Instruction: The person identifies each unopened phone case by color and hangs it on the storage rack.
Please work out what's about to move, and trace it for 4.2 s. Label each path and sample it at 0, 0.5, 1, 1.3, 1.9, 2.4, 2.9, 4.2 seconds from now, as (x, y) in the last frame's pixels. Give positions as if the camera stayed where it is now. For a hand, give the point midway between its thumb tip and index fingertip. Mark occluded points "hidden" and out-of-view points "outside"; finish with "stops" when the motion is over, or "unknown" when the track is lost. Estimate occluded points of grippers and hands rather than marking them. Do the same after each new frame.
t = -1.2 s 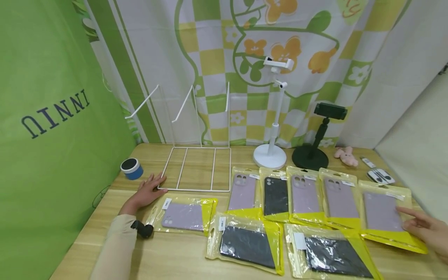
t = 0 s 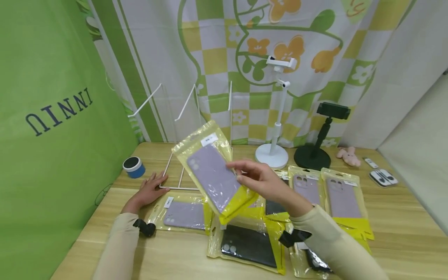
purple phone case in yellow pouch: (214, 174) (195, 153) (200, 122) (203, 120) (199, 117) stops
right hand: (236, 173) (212, 152) (212, 126) (216, 124) (237, 149) (293, 183) (358, 198) (364, 202)

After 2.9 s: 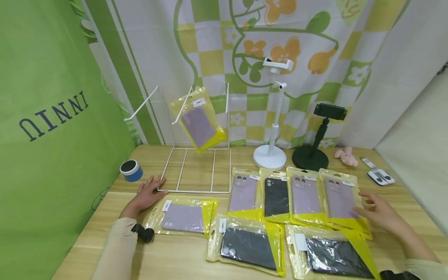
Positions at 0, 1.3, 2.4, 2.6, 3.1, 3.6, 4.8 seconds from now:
purple phone case in yellow pouch: (342, 201) (349, 201) (216, 187) (196, 175) (193, 159) (194, 136) (193, 130)
right hand: (356, 198) (362, 202) (238, 180) (220, 172) (213, 157) (211, 138) (257, 155)

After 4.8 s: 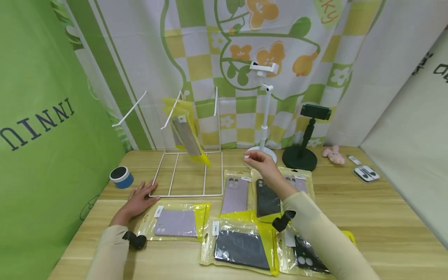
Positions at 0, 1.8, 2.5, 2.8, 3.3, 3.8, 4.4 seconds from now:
purple phone case in yellow pouch: (298, 188) (297, 196) (294, 189) (268, 191) (195, 190) (173, 166) (177, 147)
right hand: (247, 157) (305, 199) (307, 192) (284, 193) (218, 193) (194, 173) (192, 150)

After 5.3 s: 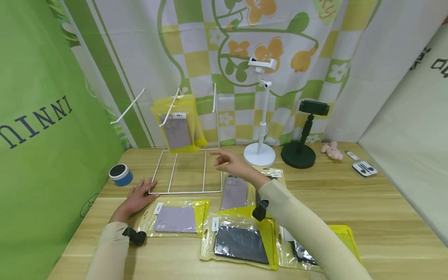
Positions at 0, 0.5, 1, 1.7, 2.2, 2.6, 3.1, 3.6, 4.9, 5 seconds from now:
black phone case in yellow pouch: (267, 190) (267, 190) (267, 190) (269, 193) (272, 186) (255, 176) (224, 154) (223, 137) (217, 119) (217, 119)
right hand: (216, 160) (261, 182) (285, 190) (282, 193) (288, 185) (274, 178) (251, 161) (243, 140) (252, 153) (253, 160)

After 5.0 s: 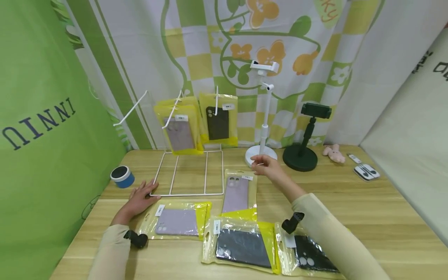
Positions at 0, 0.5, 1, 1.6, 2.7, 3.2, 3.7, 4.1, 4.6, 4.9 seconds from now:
purple phone case in yellow pouch: (237, 194) (237, 194) (238, 195) (240, 194) (198, 186) (177, 168) (179, 151) (178, 140) (185, 138) (182, 133)
right hand: (255, 163) (260, 190) (253, 195) (253, 194) (217, 188) (196, 171) (194, 151) (193, 140) (206, 144) (220, 152)

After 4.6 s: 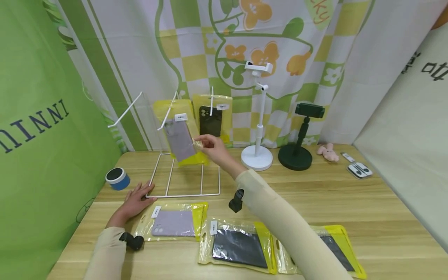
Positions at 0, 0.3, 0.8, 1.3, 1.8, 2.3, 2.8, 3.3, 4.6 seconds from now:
black phone case in yellow pouch: (321, 252) (321, 252) (321, 252) (321, 252) (321, 252) (317, 249) (304, 225) (263, 185) (219, 134)
right hand: (202, 145) (216, 152) (245, 170) (287, 211) (307, 235) (308, 234) (303, 209) (273, 175) (232, 131)

